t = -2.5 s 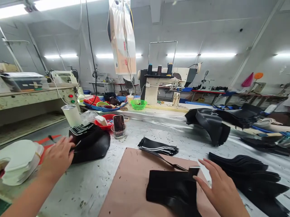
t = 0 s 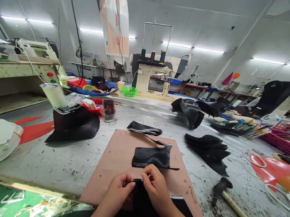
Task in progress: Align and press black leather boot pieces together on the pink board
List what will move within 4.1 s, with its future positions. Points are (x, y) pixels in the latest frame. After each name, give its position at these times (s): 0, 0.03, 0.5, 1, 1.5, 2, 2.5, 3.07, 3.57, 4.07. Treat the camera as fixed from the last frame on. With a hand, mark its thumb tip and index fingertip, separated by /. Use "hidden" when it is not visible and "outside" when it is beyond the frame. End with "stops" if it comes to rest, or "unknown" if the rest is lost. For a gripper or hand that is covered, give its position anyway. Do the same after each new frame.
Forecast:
large black leather boot piece: (144, 200) (144, 200) (157, 200) (148, 200) (146, 204) (147, 206) (151, 208) (162, 209) (170, 215) (176, 213)
seamed black leather panel: (152, 157) (152, 157) (152, 157) (151, 154) (146, 165) (146, 166) (148, 166) (149, 167) (152, 164) (153, 164)
left hand: (137, 180)/(133, 186) (137, 181)/(132, 187) (130, 181)/(134, 187) (133, 201)/(137, 190) (137, 209)/(136, 191) outside/(137, 192) outside/(140, 188) outside/(147, 181) outside/(151, 181) outside/(161, 185)

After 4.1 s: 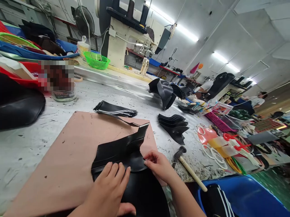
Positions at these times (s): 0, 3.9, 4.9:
narrow black leather strip with white tape: (126, 122) (127, 171) (130, 165)
left hand: (138, 211)/(129, 170) (100, 184)/(97, 178) (100, 184)/(97, 181)
right hand: (144, 163)/(143, 160) (113, 175)/(107, 167) (105, 183)/(99, 194)

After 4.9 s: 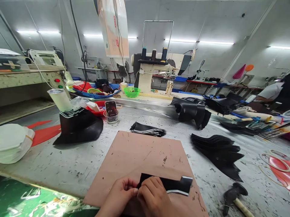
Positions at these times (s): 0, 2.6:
narrow black leather strip with white tape: (164, 184) (158, 181)
right hand: (144, 190)/(139, 199) (145, 196)/(144, 201)

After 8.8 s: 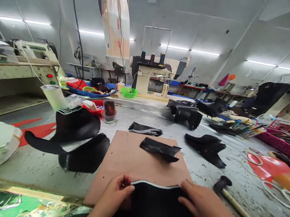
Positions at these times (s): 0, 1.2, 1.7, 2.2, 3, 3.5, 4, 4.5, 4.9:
narrow black leather strip with white tape: (159, 145) (159, 145) (159, 145) (161, 144) (145, 155) (146, 157) (149, 157) stops
curved black leather piece: (162, 155) (162, 155) (162, 155) (165, 155) (150, 170) (151, 171) (153, 173) (160, 174) (159, 173)
large black leather boot piece: (156, 200) (153, 199) (159, 194) (155, 195) (148, 197) (149, 198) (155, 205) (167, 203) (169, 203)
left hand: (137, 188)/(130, 189) (134, 181)/(133, 184) (124, 185)/(134, 183) unknown
right hand: (180, 196)/(176, 195) (144, 171)/(142, 178) unknown

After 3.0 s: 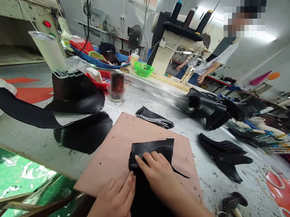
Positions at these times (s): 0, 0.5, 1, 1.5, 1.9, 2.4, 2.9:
narrow black leather strip with white tape: (152, 148) (152, 150) (156, 151) (159, 150) (156, 150) stops
curved black leather piece: (155, 166) (155, 166) (157, 169) (164, 171) (163, 169) (162, 168) (161, 165)
large black leather boot piece: (147, 196) (148, 196) (155, 206) (168, 207) (170, 206) (173, 208) (173, 203)
left hand: (126, 200)/(137, 179) (125, 204)/(138, 180) (144, 198)/(144, 170) (151, 215)/(147, 169) outside/(155, 170) outside/(162, 172) outside/(172, 176)
right hand: (146, 167)/(137, 156) (150, 169)/(142, 166) (153, 173)/(151, 178) (174, 177)/(175, 161) (175, 175)/(173, 159) (174, 172)/(172, 156) (182, 175)/(182, 169)

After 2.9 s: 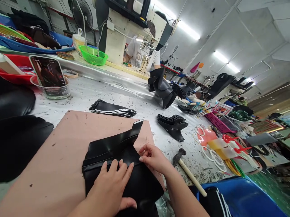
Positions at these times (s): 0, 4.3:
narrow black leather strip with white tape: (112, 108) (98, 106)
right hand: (141, 160)/(140, 154) (100, 111)/(101, 106)

